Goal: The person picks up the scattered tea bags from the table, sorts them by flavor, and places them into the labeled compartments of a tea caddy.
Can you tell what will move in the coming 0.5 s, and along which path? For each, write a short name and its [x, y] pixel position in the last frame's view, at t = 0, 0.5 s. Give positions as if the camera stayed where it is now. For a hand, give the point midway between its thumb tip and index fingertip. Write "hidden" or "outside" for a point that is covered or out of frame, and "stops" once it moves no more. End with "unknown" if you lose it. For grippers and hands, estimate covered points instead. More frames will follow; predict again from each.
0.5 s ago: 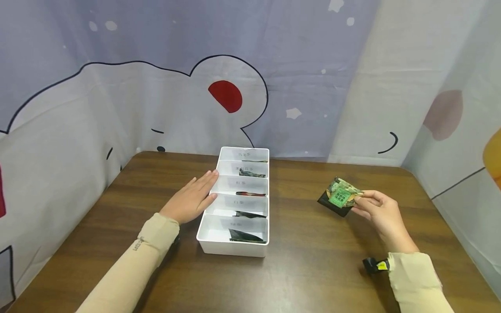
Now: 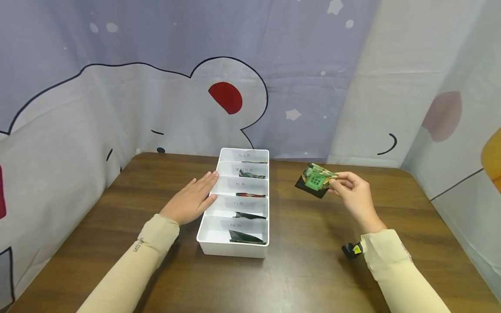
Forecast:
green and black tea bag packet: [315, 180] [292, 163]
right hand: [326, 179] [302, 161]

